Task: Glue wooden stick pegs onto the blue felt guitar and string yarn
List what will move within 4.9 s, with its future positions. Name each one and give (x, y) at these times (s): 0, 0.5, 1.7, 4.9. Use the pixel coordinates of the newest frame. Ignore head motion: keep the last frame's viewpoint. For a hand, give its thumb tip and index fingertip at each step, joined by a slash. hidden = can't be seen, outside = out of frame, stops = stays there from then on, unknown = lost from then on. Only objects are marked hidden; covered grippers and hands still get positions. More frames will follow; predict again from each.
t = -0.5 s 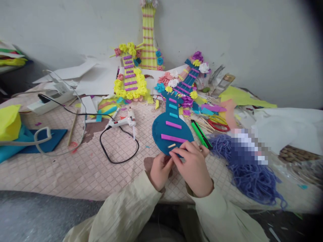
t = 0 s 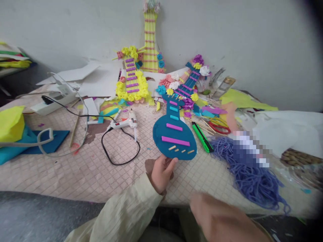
blue felt guitar with wooden pegs: (174, 132) (175, 131) (180, 132) (177, 143)
left hand: (179, 158)/(181, 156) (173, 154)/(171, 150) (184, 169)/(171, 152) (155, 179)/(166, 163)
right hand: (203, 203)/(195, 205) (233, 175)/(229, 171) (201, 154)/(196, 150) (286, 220)/(265, 221)

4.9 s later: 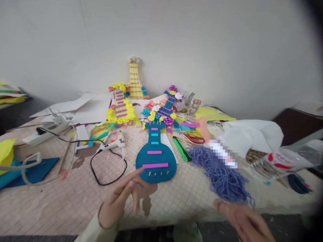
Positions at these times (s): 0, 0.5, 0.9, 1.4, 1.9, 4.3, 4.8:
bundle of purple yarn: (221, 173) (206, 167) (210, 167) (206, 156) (196, 165) (202, 164) (190, 157)
left hand: (134, 186)/(143, 171) (134, 205)/(143, 197) (136, 204)/(146, 196) (172, 191)/(181, 186) (200, 141)/(204, 143) (227, 134)/(231, 133) (149, 212)/(156, 203)
right hand: (234, 203)/(224, 209) (199, 153)/(193, 153) (203, 143)/(202, 143) (215, 117)/(223, 117) (215, 132)/(212, 121) (263, 180)/(243, 177) (157, 228)/(149, 216)

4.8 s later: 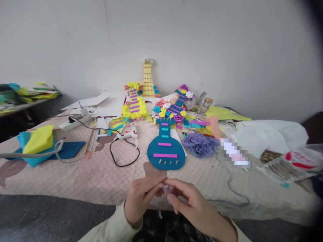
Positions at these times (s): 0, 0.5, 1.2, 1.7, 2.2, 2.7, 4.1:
bundle of purple yarn: (200, 144) (200, 144) (202, 136) (204, 143) (203, 143) (203, 144) (205, 145)
left hand: (161, 185)/(167, 177) (171, 197)/(173, 205) (161, 137)/(161, 141) (159, 115)/(156, 114) unknown
right hand: (169, 195)/(161, 187) (170, 193)/(168, 192) (192, 146)/(189, 149) (170, 121)/(171, 124) (167, 121)/(169, 123) (166, 123)/(168, 122) (177, 125)/(179, 128)

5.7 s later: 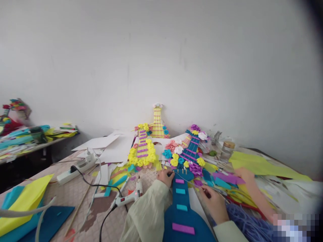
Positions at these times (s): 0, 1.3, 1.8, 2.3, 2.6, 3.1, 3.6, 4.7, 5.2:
bundle of purple yarn: (247, 225) outside outside outside (248, 238) (247, 230) (248, 232) (246, 232) (247, 234)
yellow guitar with yellow flowers and purple frets: (142, 149) (142, 149) (142, 149) (142, 149) (142, 149) (145, 147) (143, 146) hidden (117, 184)
left hand: (173, 173)/(171, 170) (206, 192)/(205, 190) outside outside (158, 165)/(157, 165) (154, 161)/(149, 150) (150, 150)/(146, 143) unknown
right hand: (200, 189)/(200, 191) (217, 206)/(214, 188) outside outside (237, 209)/(233, 203) (240, 208)/(234, 202) (240, 208)/(233, 204) (233, 212)/(226, 208) (234, 213)/(227, 209)

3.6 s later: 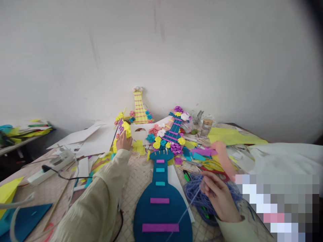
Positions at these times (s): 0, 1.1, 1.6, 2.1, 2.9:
yellow guitar with yellow flowers and purple frets: (123, 134) hidden (93, 176) (101, 153) (123, 134)
right hand: (205, 178)/(201, 174) (200, 181)/(196, 179) stops

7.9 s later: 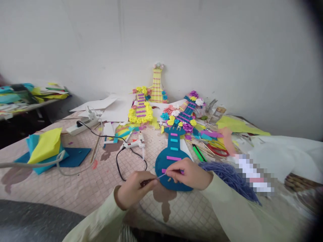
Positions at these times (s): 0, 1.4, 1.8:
bundle of purple yarn: (230, 178) (235, 175) (239, 177)
white hot glue gun: (136, 143) (138, 142) (143, 134)
left hand: (159, 182)/(159, 187) (138, 146)/(136, 145) (140, 143)/(140, 144)
right hand: (167, 173)/(167, 181) (179, 158)/(178, 163) (177, 159)/(177, 163)

